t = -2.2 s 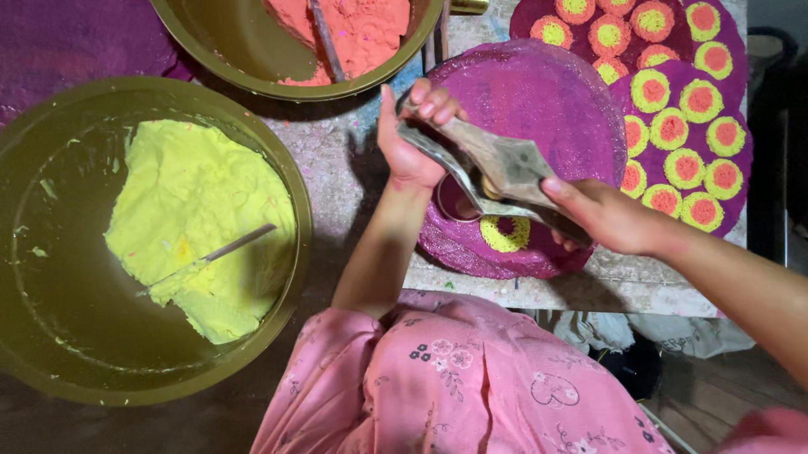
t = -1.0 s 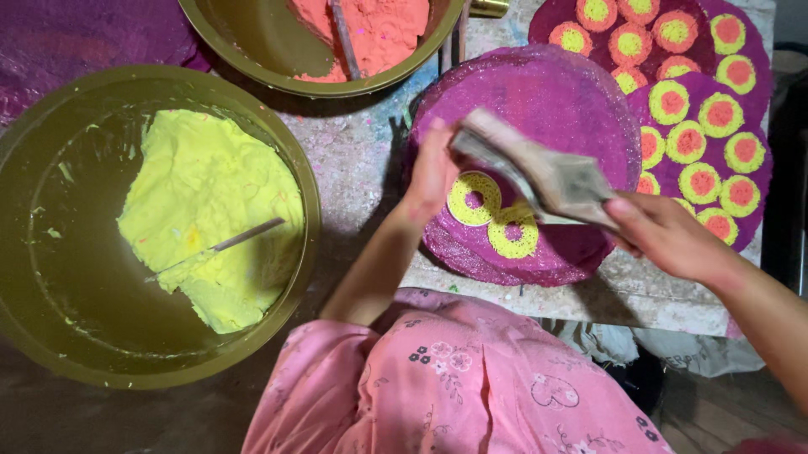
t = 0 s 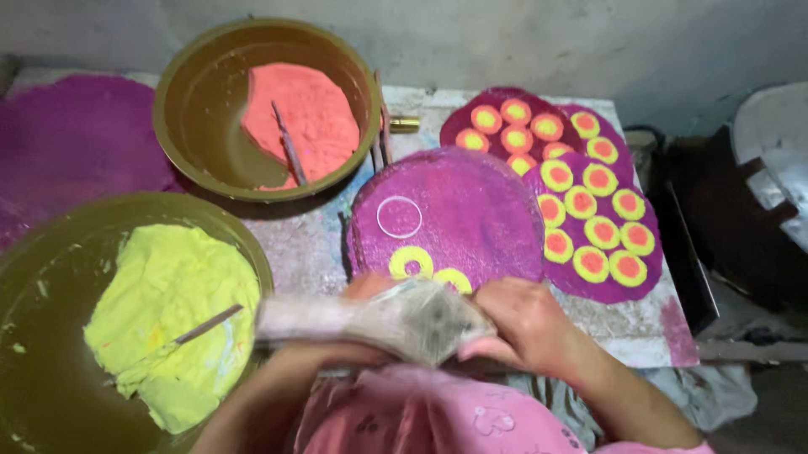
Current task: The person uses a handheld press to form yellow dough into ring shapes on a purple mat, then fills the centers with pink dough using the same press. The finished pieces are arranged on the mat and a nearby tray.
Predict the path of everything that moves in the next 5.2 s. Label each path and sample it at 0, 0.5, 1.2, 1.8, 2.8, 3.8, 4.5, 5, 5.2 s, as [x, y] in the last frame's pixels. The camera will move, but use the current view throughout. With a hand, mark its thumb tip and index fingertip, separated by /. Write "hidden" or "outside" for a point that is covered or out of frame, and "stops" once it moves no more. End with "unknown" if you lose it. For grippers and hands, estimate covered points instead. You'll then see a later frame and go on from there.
wooden dough press with brass barrel: [410, 322] [348, 445] [100, 365] [78, 392] [195, 345] [29, 343] [164, 357] [190, 387] [171, 372]
flat wooden spatula with yellow dough smears: [192, 333] [192, 333] [192, 333] [194, 341] [160, 365] [220, 306] [189, 293] stops
left hand: [426, 334]/[433, 317] [298, 432]/[315, 411] [154, 366]/[152, 344] [111, 363]/[42, 357] [221, 346]/[176, 303] [66, 335]/[27, 316] [218, 359]/[197, 325] [256, 389]/[240, 346] [243, 368]/[252, 335]
right hand: [472, 360]/[476, 308] [397, 431]/[406, 387] [228, 288]/[199, 266] [233, 334]/[217, 319] [227, 334]/[192, 330] [251, 290]/[230, 278] [203, 316]/[146, 288] [232, 385]/[160, 373] [228, 382]/[157, 331]

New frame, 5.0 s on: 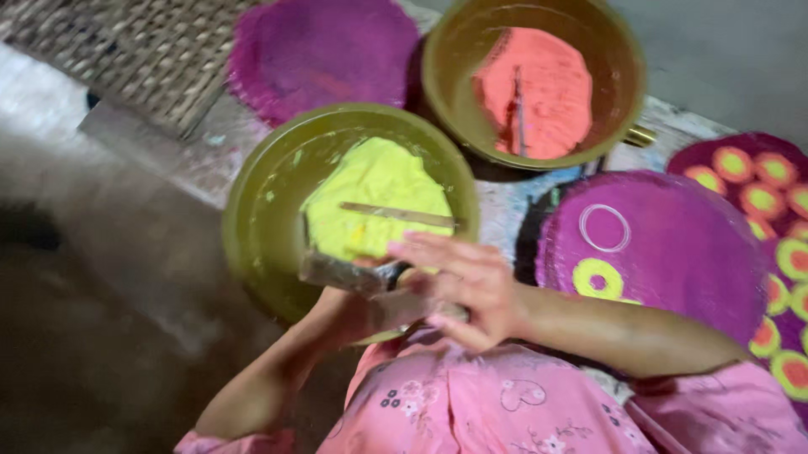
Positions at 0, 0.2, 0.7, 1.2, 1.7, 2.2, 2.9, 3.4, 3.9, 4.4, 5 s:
wooden dough press with brass barrel: [385, 293] [384, 274] [624, 278] [791, 375] [754, 343] [635, 304] [603, 250] [619, 240] [632, 277] [800, 344] [771, 364]
thin white guide ring: [605, 228] [605, 228] [605, 228] [605, 228] [584, 261] [582, 262] [579, 263] [579, 263] [579, 263] [576, 263] [574, 234]
round purple mesh mat: [654, 259] [654, 259] [654, 259] [615, 271] [623, 268] [662, 255] [662, 255] [662, 255] [662, 255] [662, 255] [650, 265]
left hand: [413, 319]/[412, 277] [418, 298]/[431, 274] [546, 253]/[528, 202] [522, 259]/[506, 226] [538, 300]/[558, 281] [564, 191]/[632, 187] [525, 165]/[542, 169] [550, 157]/[563, 164] [555, 193]/[580, 199] [567, 296]/[584, 220] [528, 241]/[527, 200]
right hand: [435, 313]/[407, 276] [436, 309]/[426, 243] [645, 397]/[618, 312] [736, 448]/[718, 380] [716, 421]/[696, 356] [689, 350]/[625, 361] [653, 276]/[636, 328] [656, 271]/[648, 301] [686, 307]/[678, 351] outside/[742, 374] outside/[710, 379]

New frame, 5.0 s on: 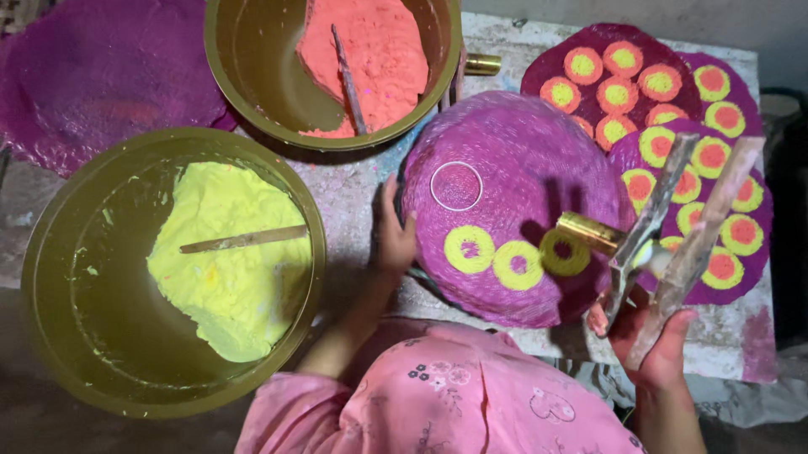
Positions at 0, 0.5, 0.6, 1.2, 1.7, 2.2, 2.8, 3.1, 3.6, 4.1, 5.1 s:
wooden dough press with brass barrel: [650, 255] [623, 249] [611, 245] [475, 192] [481, 187] [475, 205] [662, 212] [646, 217] [438, 369] [334, 405] [145, 314]
thin white guide ring: [456, 187] [452, 217] [455, 219] [454, 218] [454, 218] [454, 218] [454, 219] [466, 162] stops
round purple mesh mat: [514, 206] [507, 200] [507, 201] [504, 187] stops
flat wooden spatula with yellow dough smears: [244, 240] [244, 240] [244, 240] [244, 240] [244, 240] [244, 240] [244, 240] [244, 240] [244, 240] [244, 240] [296, 193]
left hand: [416, 207]/[398, 167] [447, 249]/[453, 237] [451, 247]/[455, 230] [364, 125]/[393, 142] [391, 128]/[407, 147] [388, 144]/[404, 160] [456, 250]/[453, 181] [474, 200]/[468, 120] [436, 423]/[452, 375] [313, 399]/[321, 375] [176, 297]/[118, 283]
right hand: [701, 314]/[609, 283] [678, 305]/[593, 271] [664, 298]/[584, 276] [517, 206]/[531, 241] [517, 200]/[532, 211] [515, 211]/[519, 224] [715, 262]/[631, 262] [668, 266]/[608, 271] [505, 366]/[500, 291] [396, 405]/[413, 366] [319, 198]/[309, 186]

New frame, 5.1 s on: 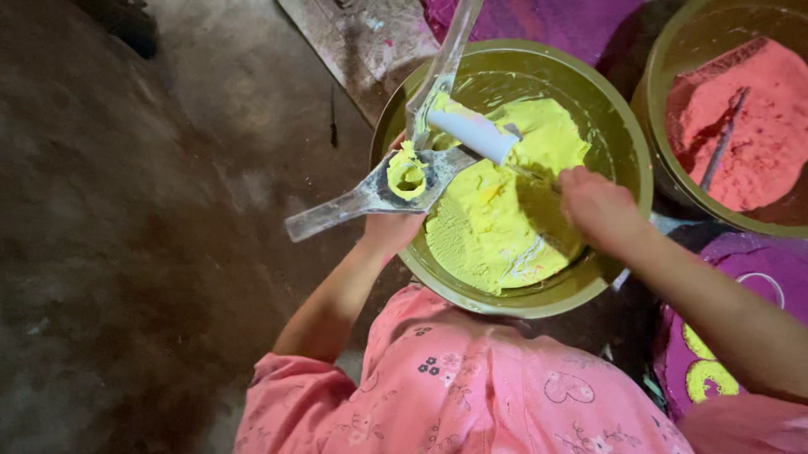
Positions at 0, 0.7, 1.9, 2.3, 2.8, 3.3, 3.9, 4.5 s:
wooden dough press with brass barrel: [408, 177] [409, 176] [449, 190] [450, 184] [475, 200] [432, 133] [399, 100] [499, 230]
flat wooden spatula with yellow dough smears: [543, 179] [482, 234] [539, 222] [533, 219] [500, 214] [470, 199] [476, 218] hidden
left hand: [439, 185]/[415, 138] [441, 182]/[411, 133] [464, 210]/[467, 162] [479, 196]/[468, 143] [480, 208]/[476, 142] [450, 148]/[431, 99] [427, 129]/[408, 95] [500, 259]/[513, 222]
right hand: [566, 203]/[566, 187] [510, 254]/[497, 251] [627, 258]/[598, 227] [614, 257]/[597, 229] [539, 239]/[526, 212] [508, 234]/[500, 192] [509, 249]/[497, 214] [662, 222]/[681, 99]

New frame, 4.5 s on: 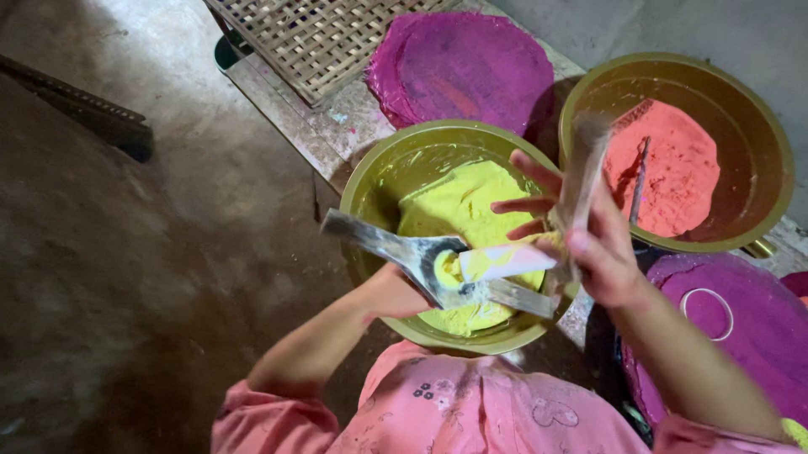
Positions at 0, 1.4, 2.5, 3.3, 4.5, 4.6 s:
wooden dough press with brass barrel: [454, 269] outside outside [734, 423] [685, 359] [683, 366]
thin white guide ring: [706, 315] [706, 315] [643, 362] [645, 373] stops
round purple mesh mat: [720, 347] [695, 373] [697, 371] [762, 379] stops
left hand: [465, 298]/[473, 264] [623, 284]/[611, 265] [619, 393]/[627, 381] [687, 310]/[722, 299] [635, 242]/[646, 255] [631, 248]/[642, 260]
right hand: [569, 240]/[561, 147] outside outside outside [728, 406]/[691, 436] [724, 409]/[690, 452]

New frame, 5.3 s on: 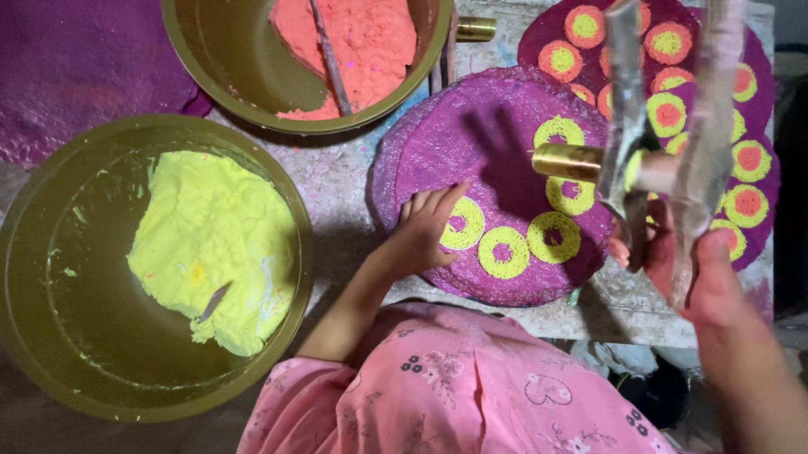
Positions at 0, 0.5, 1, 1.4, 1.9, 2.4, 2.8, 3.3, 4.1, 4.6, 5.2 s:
wooden dough press with brass barrel: [650, 173] [706, 226] [554, 221] [534, 176] [544, 169] [551, 190] [687, 195] [712, 215] [603, 180] [475, 166] [469, 159]
thin white guide ring: [458, 221] [504, 191] [507, 196] [509, 200] [509, 200] [509, 200] [510, 199] [442, 157] [442, 199] stops
left hand: [456, 258]/[462, 182] [495, 223]/[511, 149] [462, 117]/[542, 102] [433, 91]/[460, 110] [458, 91]/[473, 109] [465, 116]/[493, 124] [516, 229]/[502, 157] [448, 173]/[417, 118] [436, 228]/[441, 211] [363, 101]/[389, 114] [376, 95]/[386, 116]
right hand: [726, 238]/[632, 198] [777, 309]/[677, 239] [610, 245]/[574, 269] [580, 195]/[581, 247] [582, 188]/[593, 214] [605, 205]/[616, 242] [759, 241]/[673, 244] [770, 273]/[675, 259] [660, 219]/[591, 228] [522, 169]/[530, 212] [507, 165]/[523, 185]

